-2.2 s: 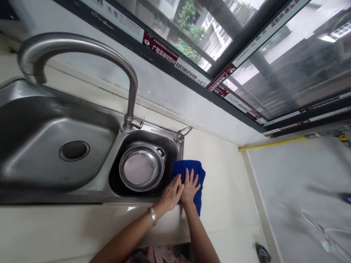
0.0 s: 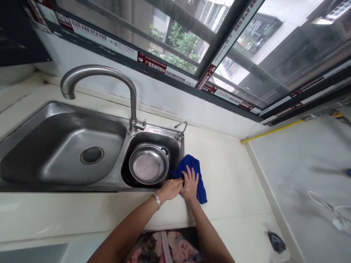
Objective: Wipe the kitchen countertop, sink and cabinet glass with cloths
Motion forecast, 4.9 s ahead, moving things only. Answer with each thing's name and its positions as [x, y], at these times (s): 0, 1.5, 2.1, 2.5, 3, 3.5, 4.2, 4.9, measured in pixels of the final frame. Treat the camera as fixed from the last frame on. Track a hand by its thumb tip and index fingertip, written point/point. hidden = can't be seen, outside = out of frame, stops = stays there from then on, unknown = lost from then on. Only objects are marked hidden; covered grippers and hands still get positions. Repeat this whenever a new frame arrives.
blue cloth: [190, 177] [193, 143] [193, 134] [200, 135] [219, 144] [229, 162] [228, 195] [224, 236]
left hand: [181, 184]/[184, 181] [190, 146]/[189, 138] [194, 132]/[191, 126] [201, 134]/[201, 129] [222, 145]/[223, 140] [231, 165]/[234, 159] [231, 200]/[236, 194] [228, 244]/[237, 241]
right hand: [181, 181]/[181, 172] [194, 145]/[191, 137] [195, 131]/[193, 126] [205, 134]/[204, 129] [225, 145]/[224, 140] [232, 165]/[233, 160] [233, 202]/[236, 195] [223, 246]/[239, 245]

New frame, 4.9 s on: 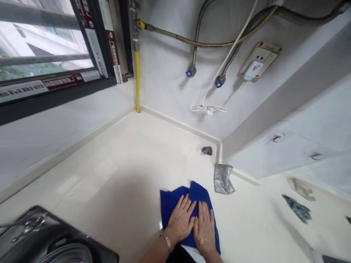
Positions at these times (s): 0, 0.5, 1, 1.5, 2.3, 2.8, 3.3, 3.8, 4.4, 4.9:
blue cloth: [190, 215] [194, 180] [175, 158] [142, 157] [82, 183] [85, 201] [87, 203] [73, 197] [77, 197] [84, 199]
left hand: [195, 217]/[197, 201] [199, 178]/[202, 172] [177, 156]/[179, 151] [141, 155]/[141, 149] [76, 185]/[73, 178] [79, 209]/[69, 203] [80, 205]/[67, 205] [62, 201]/[45, 204] [65, 202]/[47, 202] [76, 205]/[61, 203]
right hand: [196, 217]/[199, 202] [200, 181]/[204, 173] [179, 157]/[183, 149] [145, 154]/[146, 145] [82, 180]/[76, 170] [85, 201]/[66, 199] [85, 203]/[66, 202] [64, 200]/[47, 200] [69, 199]/[55, 197] [81, 203]/[66, 199]

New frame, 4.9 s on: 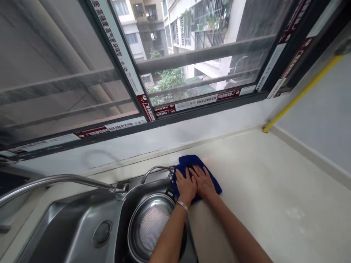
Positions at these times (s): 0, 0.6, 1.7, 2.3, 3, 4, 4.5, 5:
blue cloth: [195, 178] [204, 196] [215, 238] outside outside [208, 258] [206, 233] [200, 211]
left hand: [190, 177]/[185, 168] [204, 196]/[200, 183] [219, 241]/[218, 221] outside/[224, 251] outside [205, 260]/[205, 235] [201, 235]/[194, 216] [195, 213]/[193, 197]
right hand: [193, 178]/[188, 169] [207, 198]/[201, 185] [221, 241]/[217, 221] outside/[224, 253] outside [211, 260]/[207, 234] [204, 235]/[198, 214] [198, 213]/[195, 196]

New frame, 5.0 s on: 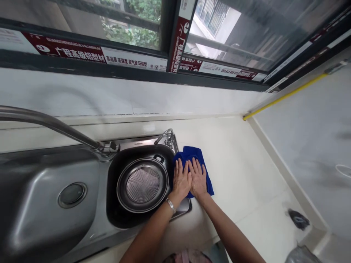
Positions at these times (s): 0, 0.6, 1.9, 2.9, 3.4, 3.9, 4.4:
blue cloth: [192, 172] [188, 159] [188, 149] [189, 157] [191, 170] [194, 183] [195, 184]
left hand: [188, 173]/[186, 162] [187, 160]/[187, 150] [186, 142]/[179, 136] [187, 153]/[181, 144] [188, 166]/[183, 155] [192, 182]/[187, 168] [187, 180]/[183, 170]
right hand: [190, 173]/[188, 161] [188, 161]/[189, 149] [187, 149]/[188, 140] [187, 159]/[189, 148] [189, 171]/[191, 160] [193, 185]/[193, 172] [196, 187]/[195, 174]

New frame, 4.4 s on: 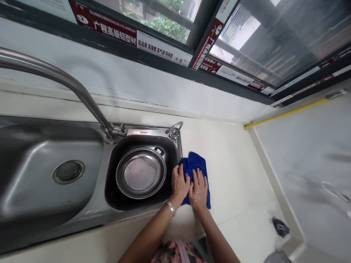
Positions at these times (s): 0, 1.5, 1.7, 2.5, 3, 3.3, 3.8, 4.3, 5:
blue cloth: [192, 180] [192, 168] [192, 172] [195, 190] [196, 196] [196, 198] [196, 200] [196, 203] [196, 204]
left hand: [185, 174]/[182, 165] [179, 158]/[180, 153] [178, 164]/[180, 157] [180, 186]/[183, 179] [180, 195]/[184, 191] [181, 198]/[184, 197] [182, 201]/[183, 204] [178, 191]/[173, 181] [188, 177]/[185, 177]
right hand: [193, 183]/[194, 170] [191, 173]/[192, 161] [192, 177]/[192, 164] [197, 199]/[195, 184] [197, 207]/[195, 193] [196, 209]/[195, 196] [197, 215]/[196, 199] [200, 216]/[198, 205] [186, 219]/[196, 203]

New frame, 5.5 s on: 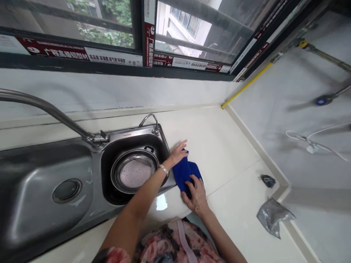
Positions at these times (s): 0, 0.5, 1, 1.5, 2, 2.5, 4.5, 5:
blue cloth: [186, 174] [198, 166] [189, 163] [184, 167] [184, 166] [185, 170] hidden [174, 143]
left hand: [189, 155]/[187, 142] [195, 155]/[196, 155] [174, 168]/[178, 167] [183, 182]/[178, 174] [184, 178]/[177, 169] [187, 183]/[178, 173] unknown
right hand: [186, 189]/[186, 181] [213, 161]/[211, 161] [190, 178]/[187, 177] [183, 175]/[182, 175] [181, 171]/[180, 173] [181, 177]/[179, 166] unknown

